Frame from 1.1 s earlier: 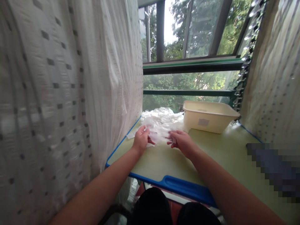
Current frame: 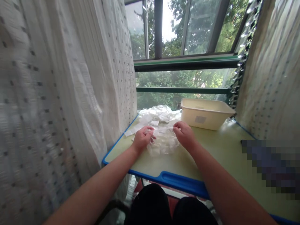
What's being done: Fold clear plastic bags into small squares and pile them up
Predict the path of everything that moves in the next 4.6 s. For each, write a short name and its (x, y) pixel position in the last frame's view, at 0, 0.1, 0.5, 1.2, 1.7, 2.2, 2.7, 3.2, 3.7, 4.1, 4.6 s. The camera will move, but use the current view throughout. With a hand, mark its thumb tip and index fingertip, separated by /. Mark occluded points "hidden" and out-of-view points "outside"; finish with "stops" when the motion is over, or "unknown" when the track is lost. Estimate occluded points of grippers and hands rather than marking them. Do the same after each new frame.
clear plastic bag: (164, 141) (165, 140) (161, 146) (168, 138) (184, 152) (184, 149) (181, 158) (177, 158) (177, 157) (182, 156) (180, 156)
left hand: (155, 132)/(154, 130) (156, 134)/(154, 128) (158, 135)/(159, 132) (161, 136)/(159, 139) (179, 137)/(178, 128) (174, 132)/(174, 127) (176, 136)/(176, 132) (177, 130)/(175, 132) (175, 125)/(173, 130) (177, 131)/(176, 130) (175, 127)/(177, 134)
right hand: (175, 128)/(173, 131) (176, 128)/(174, 132) (165, 138)/(163, 135) (184, 123)/(182, 124) (189, 121)/(186, 122) (195, 121)/(192, 122) (188, 141)/(185, 139) (183, 140)/(182, 141) (186, 136)/(191, 142) (191, 130)/(195, 130) (192, 130)/(194, 126)

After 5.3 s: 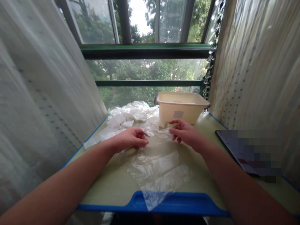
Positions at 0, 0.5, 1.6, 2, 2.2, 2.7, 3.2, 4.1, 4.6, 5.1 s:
clear plastic bag: (158, 165) (160, 164) (159, 162) (160, 163) (161, 167) (162, 166) (160, 163) (171, 169) (172, 173) (171, 170)
left hand: (148, 143)/(150, 138) (152, 134)/(149, 131) (146, 134)/(144, 132) (154, 144)/(156, 136) (156, 163)/(161, 145) (154, 156)/(156, 144) (148, 140)/(147, 136) (159, 157)/(160, 146) (158, 175)/(165, 149) (159, 154)/(162, 138)
right hand: (169, 129)/(170, 124) (168, 136)/(169, 133) (175, 126)/(173, 125) (173, 129)/(169, 125) (170, 143)/(165, 135) (179, 138)/(174, 134) (171, 132)/(173, 131) (172, 131)/(169, 123) (174, 147)/(172, 147) (176, 129)/(175, 133)

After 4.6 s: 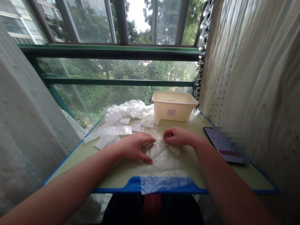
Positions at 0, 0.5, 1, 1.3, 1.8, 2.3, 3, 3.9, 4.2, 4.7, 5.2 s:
clear plastic bag: (163, 162) (163, 160) (163, 161) (161, 159) (163, 156) (162, 155) (163, 158) (161, 152) (160, 154) (160, 155) (160, 156)
left hand: (151, 163)/(158, 143) (152, 146)/(156, 133) (150, 144)/(149, 139) (148, 137)/(146, 133) (151, 127)/(146, 130) (150, 130)/(145, 133) (151, 135)/(146, 133) (149, 130)/(149, 128) (150, 130)/(150, 127) (150, 130)/(147, 131) (150, 129)/(148, 128)
right hand: (166, 141)/(164, 141) (169, 125)/(168, 129) (168, 140)/(164, 137) (170, 129)/(166, 127) (173, 127)/(171, 123) (174, 127)/(173, 126) (171, 129)/(170, 128) (169, 126)/(168, 125) (167, 132)/(164, 126) (164, 131)/(163, 130) (173, 131)/(164, 123)

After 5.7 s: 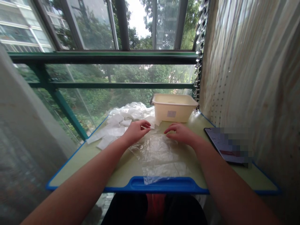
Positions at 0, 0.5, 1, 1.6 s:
left hand: (151, 129)/(150, 127) (153, 133)/(156, 133) (147, 134)/(155, 135) (153, 142)/(156, 142)
right hand: (168, 135)/(164, 134) (167, 134)/(164, 134) (167, 137)/(161, 137) (162, 128)/(161, 130)

